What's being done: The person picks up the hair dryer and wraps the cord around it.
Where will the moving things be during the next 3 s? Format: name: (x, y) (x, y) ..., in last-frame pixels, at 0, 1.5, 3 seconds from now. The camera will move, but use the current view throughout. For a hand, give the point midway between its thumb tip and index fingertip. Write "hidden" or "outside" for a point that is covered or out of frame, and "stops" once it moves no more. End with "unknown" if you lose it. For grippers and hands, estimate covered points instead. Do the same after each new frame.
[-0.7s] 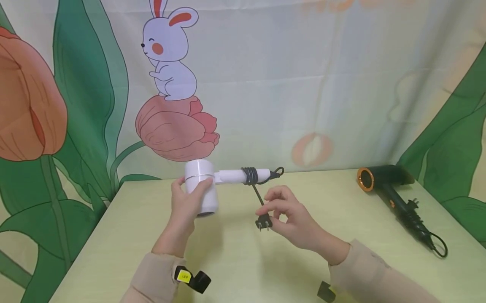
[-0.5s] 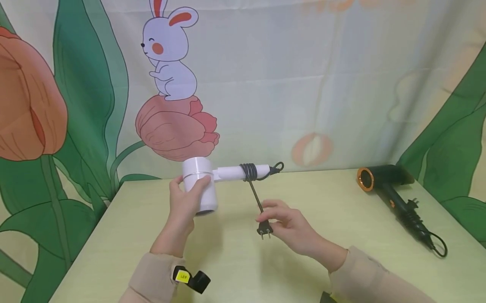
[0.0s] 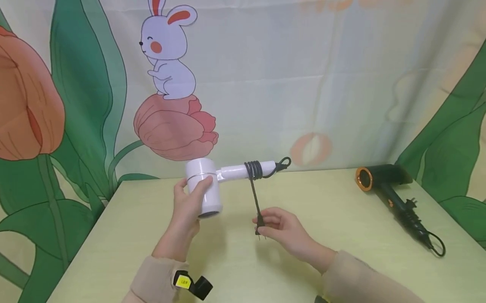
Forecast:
white hair dryer with black cord: (219, 176) (254, 198) hidden
left hand: (199, 174) (235, 185) unknown
right hand: (251, 213) (269, 201) unknown

